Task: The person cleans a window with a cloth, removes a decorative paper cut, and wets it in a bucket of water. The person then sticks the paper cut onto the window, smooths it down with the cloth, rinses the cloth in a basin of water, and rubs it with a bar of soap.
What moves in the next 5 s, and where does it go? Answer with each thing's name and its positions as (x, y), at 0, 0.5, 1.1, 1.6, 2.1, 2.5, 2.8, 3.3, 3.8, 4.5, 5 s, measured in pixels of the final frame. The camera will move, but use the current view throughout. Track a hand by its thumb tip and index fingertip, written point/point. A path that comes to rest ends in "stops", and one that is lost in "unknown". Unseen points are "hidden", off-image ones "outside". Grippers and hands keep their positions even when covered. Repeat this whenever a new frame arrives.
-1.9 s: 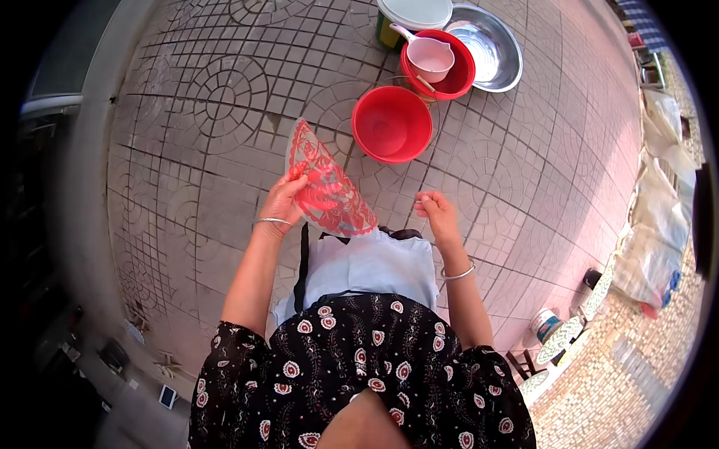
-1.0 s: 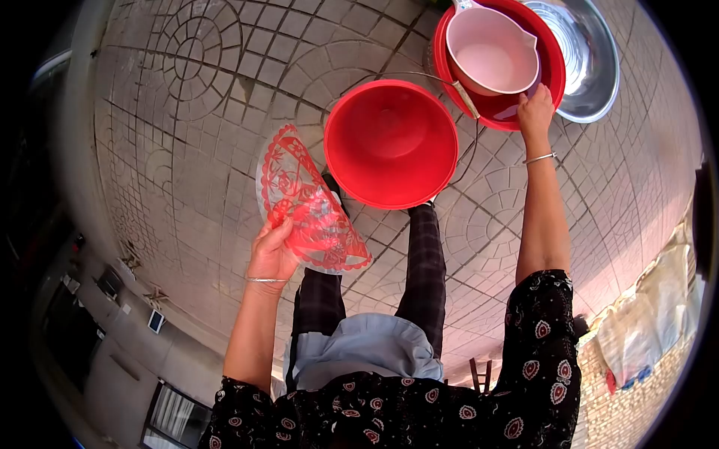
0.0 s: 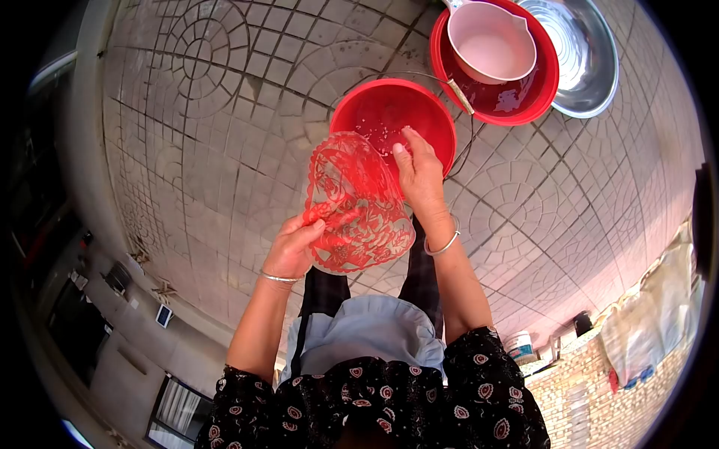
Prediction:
round red paper-cut decoration: (355, 204) (353, 188) (330, 165) (347, 175) (331, 157) (322, 203) (285, 222) (229, 236) (124, 288) (108, 368) (143, 396)
left hand: (323, 221)/(342, 200) (313, 207)/(326, 185) (286, 189)/(309, 163) (290, 191)/(314, 171) (289, 172)/(315, 156) (284, 209)/(309, 189) (248, 249)/(271, 222) (196, 273)/(212, 241) (110, 310)/(103, 285) (103, 372)/(96, 349) (159, 390)/(135, 386)
right hand: (398, 147)/(406, 130) (503, 74)/(507, 69) (423, 171)/(409, 159) (505, 90)/(519, 80) (344, 203)/(337, 201) (277, 163)/(267, 146) (243, 158)/(278, 151) (210, 250)/(204, 193) (206, 248)/(220, 188) (129, 377)/(105, 372) (135, 404)/(133, 400)

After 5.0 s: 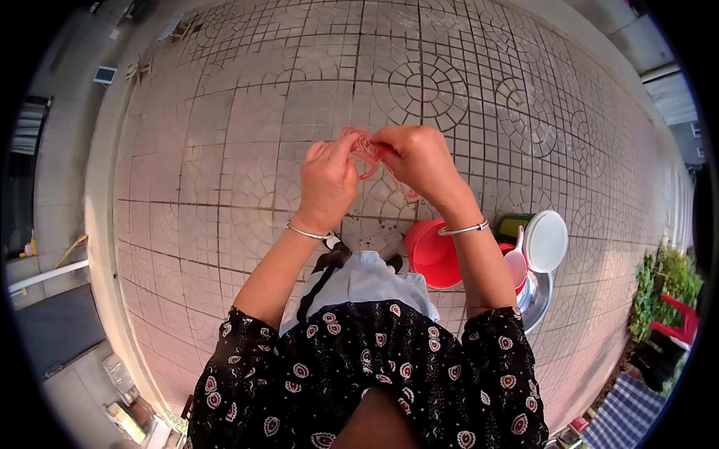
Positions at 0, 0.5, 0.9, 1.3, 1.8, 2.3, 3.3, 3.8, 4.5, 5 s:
round red paper-cut decoration: (368, 155) (252, 101) (190, 85) (127, 106) (108, 104) (88, 114) (65, 128) (57, 145) (50, 141) (46, 145)
left hand: (363, 176)/(352, 130) (241, 98)/(223, 69) (173, 82)/(175, 77) (107, 122)/(107, 118) (94, 123)/(99, 119) (81, 132)/(82, 130) (64, 133)/(65, 134) (56, 155)/(55, 155) (50, 147)/(49, 146) (45, 154)/(45, 154)
right hand: (387, 151)/(377, 141) (240, 85)/(239, 84) (200, 69)/(200, 66) (143, 88)/(146, 87) (108, 84)/(112, 85) (91, 98)/(92, 98) (64, 125)/(59, 127) (58, 138)/(57, 137) (48, 138)/(49, 137) (44, 139)/(45, 139)

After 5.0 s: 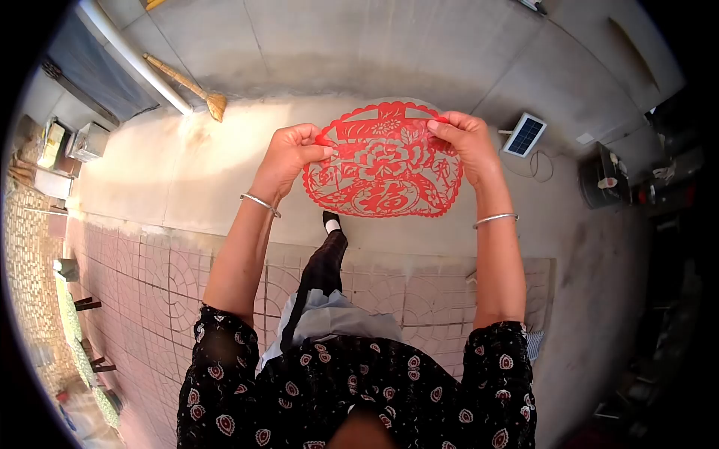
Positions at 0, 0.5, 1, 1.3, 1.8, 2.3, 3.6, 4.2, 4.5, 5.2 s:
round red paper-cut decoration: (384, 159) outside outside outside outside outside outside outside outside outside
left hand: (330, 149)/(330, 142) outside outside outside outside outside outside outside outside outside
right hand: (430, 122)/(427, 125) outside outside outside outside outside outside outside outside unknown

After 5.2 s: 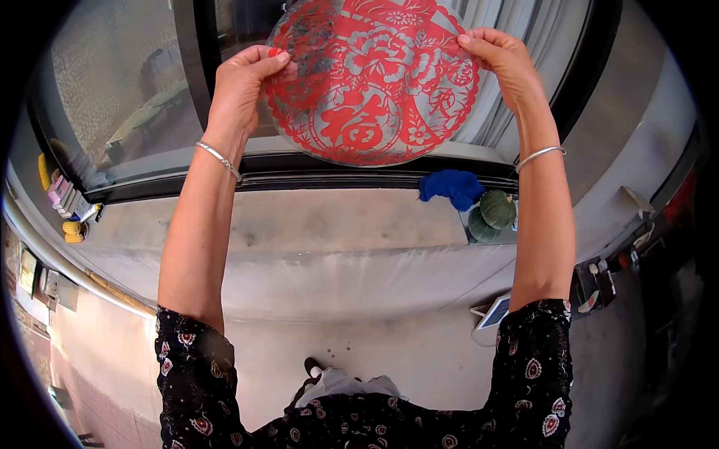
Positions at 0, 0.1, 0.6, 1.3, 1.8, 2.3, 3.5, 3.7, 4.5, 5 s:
round red paper-cut decoration: (372, 76) (372, 75) (371, 60) outside outside outside outside outside (321, 2) (320, 4)
left hand: (285, 53)/(285, 56) (280, 59)/(281, 62) (266, 64)/(264, 69) (234, 13)/(234, 23) outside/(219, 2) outside/(216, 3) (247, 6)/outside (311, 10)/outside (339, 51)/(343, 18) outside
right hand: (459, 40)/(459, 40) (457, 34)/(457, 33) (464, 6)/(469, 5) outside outside outside outside outside (359, 4)/outside unknown

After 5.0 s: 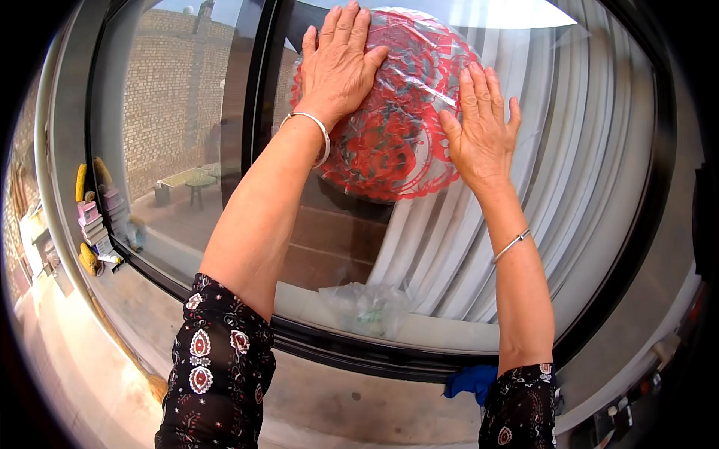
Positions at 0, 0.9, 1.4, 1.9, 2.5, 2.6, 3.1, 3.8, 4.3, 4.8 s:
round red paper-cut decoration: (389, 103) (390, 111) (382, 133) stops
blue cloth: (471, 382) (471, 382) (471, 382) (471, 382) (466, 383) (471, 372) (406, 319) (355, 152) (373, 91) (385, 70)
left hand: (380, 46)/(364, 8) (362, 68)/(342, 33) (332, 120)/(306, 83) (302, 210)/(297, 177) (293, 280)/(340, 276) unknown

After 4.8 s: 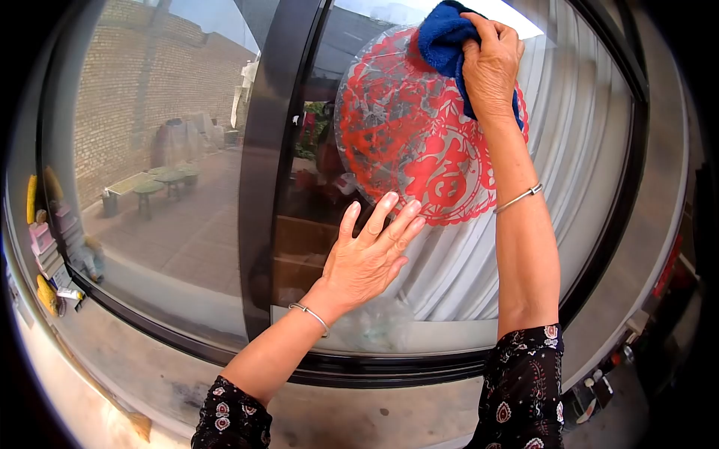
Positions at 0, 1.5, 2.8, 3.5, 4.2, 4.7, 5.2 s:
blue cloth: (461, 54) (474, 231) (354, 155) (407, 231) (431, 280) (455, 207) (365, 392)
left hand: (401, 261)/(419, 220) (399, 258)/(419, 220) (339, 164)/(356, 126) (393, 236)/(426, 217) (390, 275)/(417, 244) (348, 279)/(345, 244) (338, 357)/(346, 335)
right hand: (471, 40)/(463, 15) (476, 218)/(473, 198) (445, 151)/(461, 119) (444, 153)/(461, 121) (422, 269)/(443, 219) (461, 149)/(470, 140) (353, 382)/(363, 367)

